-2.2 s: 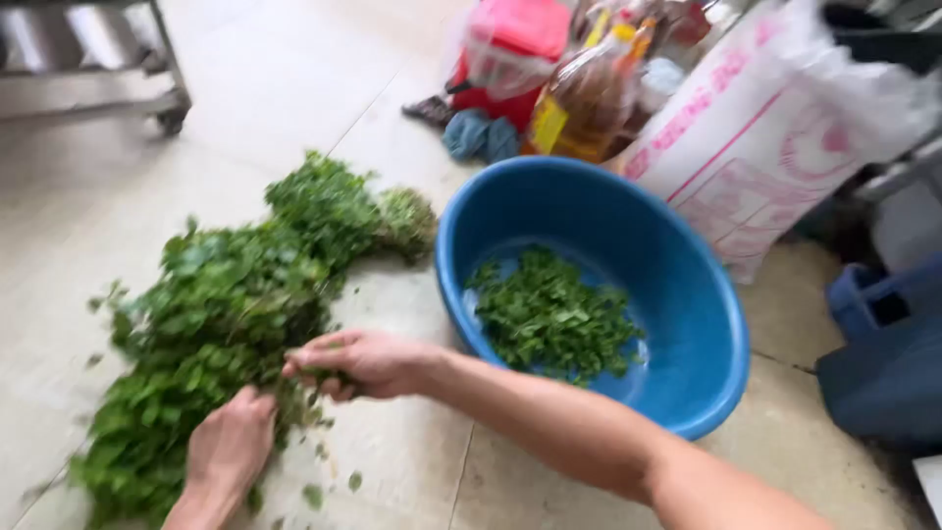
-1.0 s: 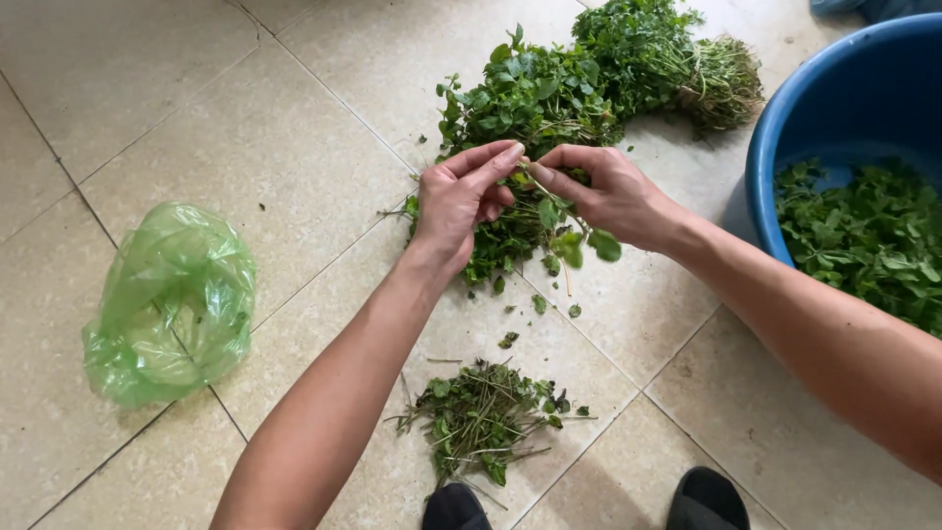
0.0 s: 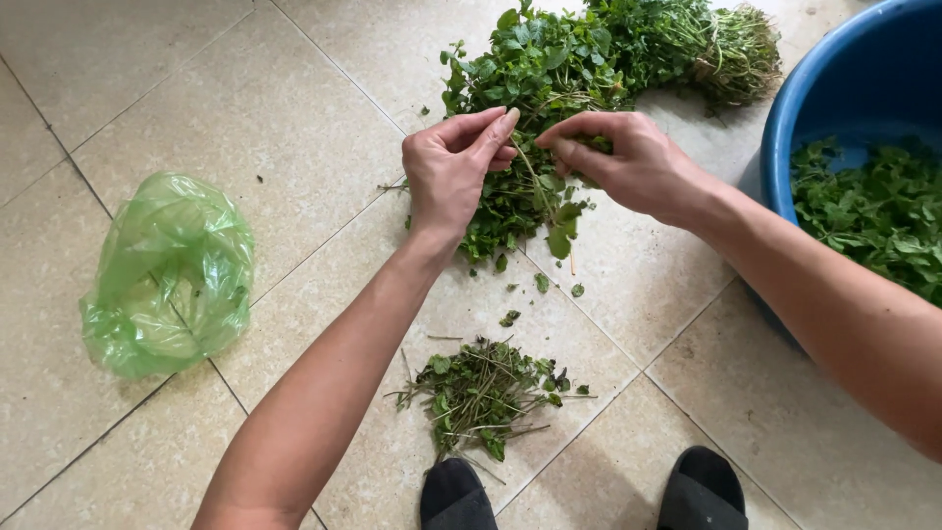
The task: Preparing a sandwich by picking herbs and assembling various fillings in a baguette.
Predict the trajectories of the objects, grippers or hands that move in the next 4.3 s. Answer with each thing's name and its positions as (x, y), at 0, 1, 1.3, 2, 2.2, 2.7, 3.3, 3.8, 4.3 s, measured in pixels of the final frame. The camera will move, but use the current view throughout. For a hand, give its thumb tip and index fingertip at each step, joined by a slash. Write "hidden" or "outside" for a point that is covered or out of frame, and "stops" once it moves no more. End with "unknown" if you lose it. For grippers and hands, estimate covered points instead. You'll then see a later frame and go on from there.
handful of picked herb leaves: (595, 144) (592, 156) (585, 154) (592, 167) (605, 175) (617, 178) (626, 179) (608, 139) (606, 135)
leafy herb sprig: (536, 181) (537, 175) (544, 162) (536, 141) (523, 166) hidden hidden hidden hidden
leafy herb sprig: hidden hidden hidden hidden hidden hidden (507, 150) (533, 169) (526, 172)
left hand: (512, 117)/(501, 109) (522, 132)/(507, 118) (525, 130)/(513, 119) (511, 130)/(499, 115) (524, 189)/(521, 176) (496, 202)/(502, 200) (500, 160)/(501, 150) (528, 168)/(532, 175) (521, 169)/(524, 177)
right hand: (554, 150)/(543, 150) (542, 153)/(534, 173) (538, 154)/(536, 168) (560, 156)/(547, 169) (591, 133)/(576, 147) (592, 137)/(587, 154) (598, 136)/(593, 157) (565, 139)/(548, 131) (569, 137)/(570, 150)

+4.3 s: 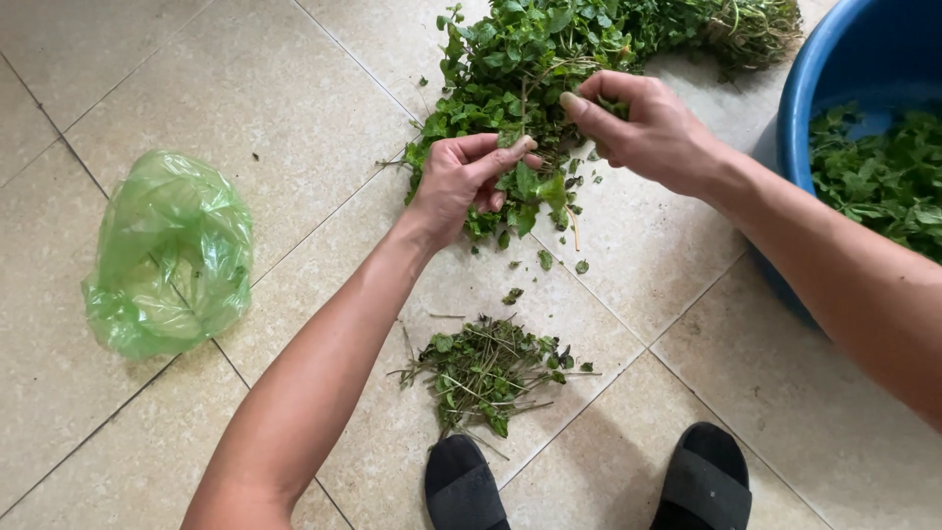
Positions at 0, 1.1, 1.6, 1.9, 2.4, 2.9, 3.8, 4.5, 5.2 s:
handful of picked herb leaves: (612, 107) (589, 142) (585, 147) (591, 141) (584, 158) (606, 131) (632, 139) (642, 159) (563, 155)
leafy herb sprig: (527, 150) (532, 142) (529, 140) (517, 130) (493, 125) (483, 123) hidden hidden hidden
left hand: (521, 147)/(525, 155) (524, 131)/(521, 131) (517, 130)/(520, 131) (505, 126)/(511, 120) (483, 123)/(489, 116) (476, 126)/(471, 114) (500, 338)/(492, 333) (509, 128)/(511, 119) (476, 86)/(472, 84)
right hand: (572, 111)/(573, 125) (550, 136)/(542, 152) (544, 146)/(531, 157) (566, 114)/(550, 126) (560, 159)/(539, 149) (578, 99)/(587, 134) (612, 96)/(607, 116) (609, 123)/(593, 144) (520, 164)/(521, 162)

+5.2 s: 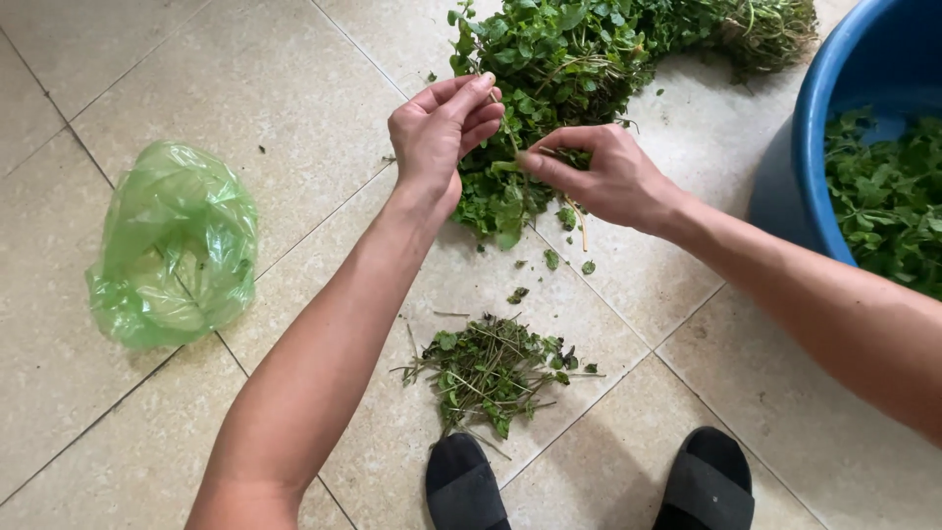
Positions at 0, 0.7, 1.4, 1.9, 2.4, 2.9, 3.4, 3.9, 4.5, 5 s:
handful of picked herb leaves: (571, 156) (584, 128) (581, 133) (601, 104) (580, 152) (614, 107) (583, 130) (629, 120) (666, 142) (641, 150)
leafy herb sprig: (512, 147) (532, 148) (534, 137) (514, 138) (484, 113) (495, 97) (490, 107) (515, 250) hidden hidden
left hand: (484, 84)/(480, 82) (521, 114)/(513, 90) (513, 104)/(511, 90) (497, 106)/(490, 87) (457, 89)/(454, 84) (466, 92)/(451, 88) (493, 109)/(478, 107) (515, 257)/(516, 252) (518, 147)/(518, 167) (487, 67)/(484, 61)
right hand: (527, 164)/(528, 162) (558, 118)/(552, 136) (542, 139)/(531, 145) (569, 102)/(559, 107) (554, 156)/(522, 132) (584, 103)/(578, 115) (540, 120)/(548, 124) (608, 79)/(594, 102) (625, 98)/(631, 122) (592, 127)/(574, 133)

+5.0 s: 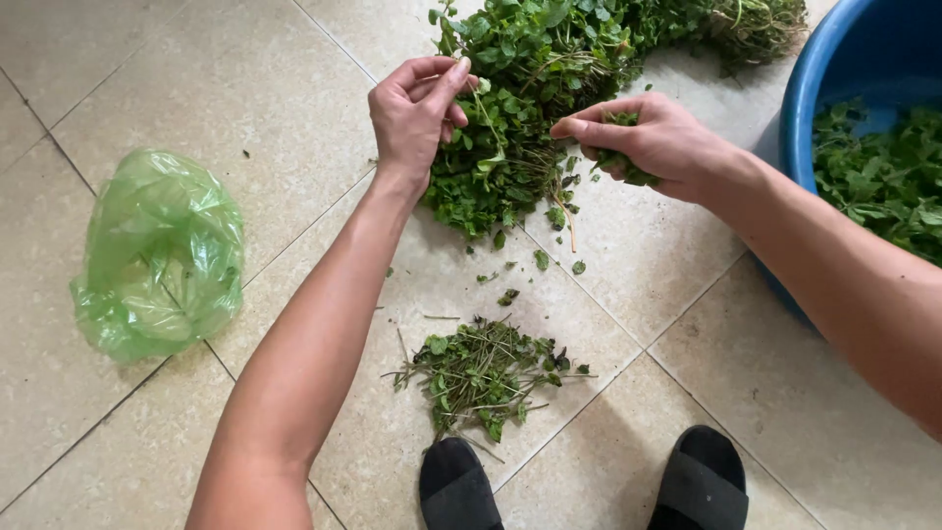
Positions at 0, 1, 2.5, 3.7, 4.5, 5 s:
handful of picked herb leaves: (621, 150) (592, 159) (600, 151) (590, 77) (572, 114) (553, 130)
leafy herb sprig: hidden hidden (471, 94) (468, 147) (492, 142) (504, 141)
left hand: (464, 70)/(461, 65) (479, 111)/(477, 103) (445, 37)/(441, 46) (455, 75)/(460, 91) (487, 101)/(474, 75) (491, 102)/(483, 82)
right hand: (571, 129)/(554, 134) (562, 125)/(548, 142) (557, 126)/(537, 129) (557, 73)/(556, 67) (532, 85)/(535, 125) (512, 136)/(510, 137)

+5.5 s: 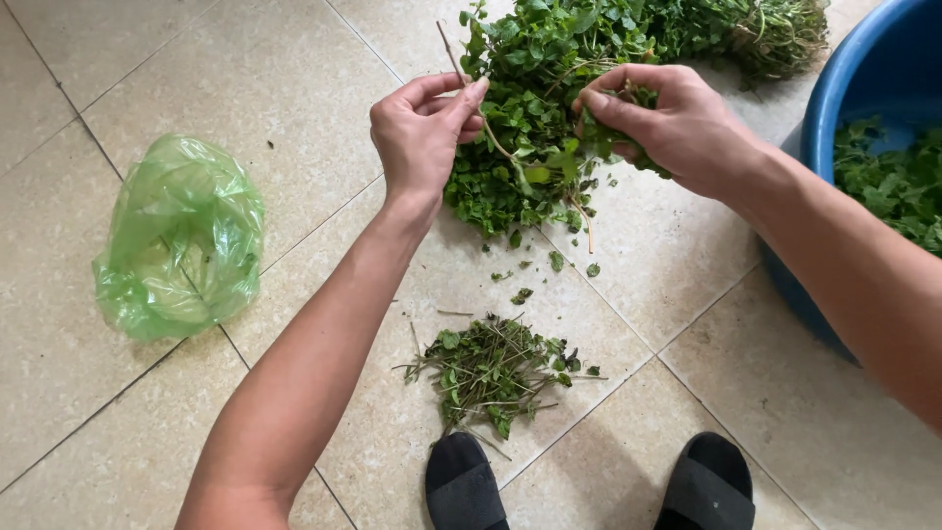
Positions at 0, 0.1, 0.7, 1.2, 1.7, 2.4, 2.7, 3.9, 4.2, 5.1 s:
handful of picked herb leaves: (621, 127) (622, 141) (592, 154) (629, 101) (590, 137) (666, 141) (683, 170) (615, 142) (625, 131) (651, 150)
leafy herb sprig: (493, 138) (489, 132) (502, 115) (508, 108) (507, 111) hidden hidden hidden hidden hidden
left hand: (477, 93)/(463, 80) (470, 88)/(455, 78) (463, 84)/(455, 83) (477, 100)/(461, 105) (505, 107)/(491, 111) (517, 248)/(513, 249) (589, 165)/(591, 165) (563, 113)/(553, 108) (560, 107)/(552, 98) (515, 329)/(519, 324)
right hand: (589, 105)/(574, 113) (582, 132)/(557, 120) (560, 158)/(551, 160) (598, 88)/(591, 97) (553, 130)/(553, 131) (646, 96)/(631, 110) (651, 131)/(635, 147) (572, 140)/(569, 138) (591, 118)/(584, 132) (629, 114)/(618, 133)

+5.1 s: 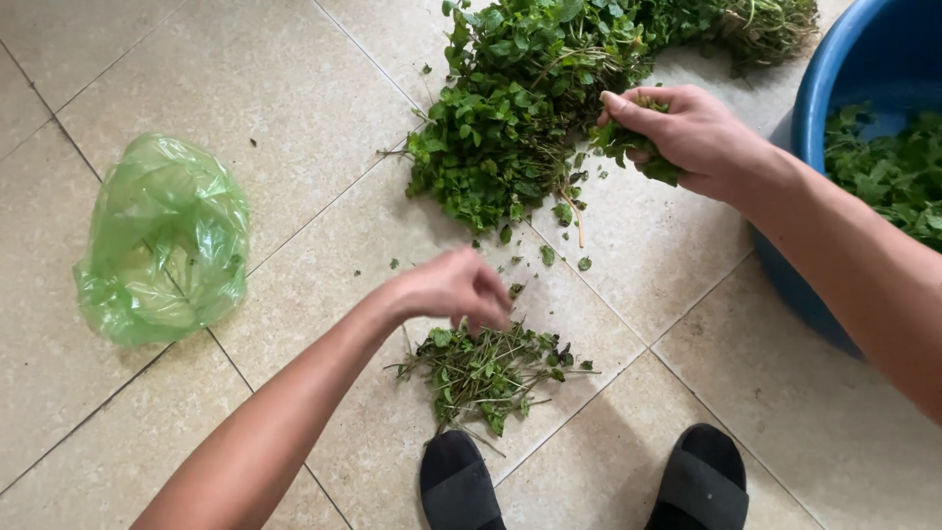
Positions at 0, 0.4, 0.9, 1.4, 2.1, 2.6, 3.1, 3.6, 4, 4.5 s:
handful of picked herb leaves: (636, 141) (640, 152) (644, 161) (618, 141) (597, 127) (609, 139) (587, 141) (585, 130) (582, 144) (586, 139)
leafy herb sprig: hidden hidden hidden (510, 126) (534, 141) (504, 144) (527, 138) (529, 143) (522, 129) (530, 130)
left hand: (502, 326)/(506, 320) (482, 172)/(494, 168) (490, 160)/(490, 159) (513, 128)/(511, 126) (537, 152)/(532, 122) (504, 125)/(497, 124) (518, 112)/(507, 117) (515, 113)/(506, 109) (514, 116)/(509, 98) (516, 116)/(515, 100)
right hand: (613, 105)/(602, 124) (612, 112)/(607, 137) (603, 124)/(612, 151) (576, 118)/(574, 131) (548, 136)/(554, 135) (563, 113)/(569, 147) (541, 147)/(530, 149) (544, 130)/(537, 141) (539, 144)/(534, 146) (541, 142)/(534, 149)

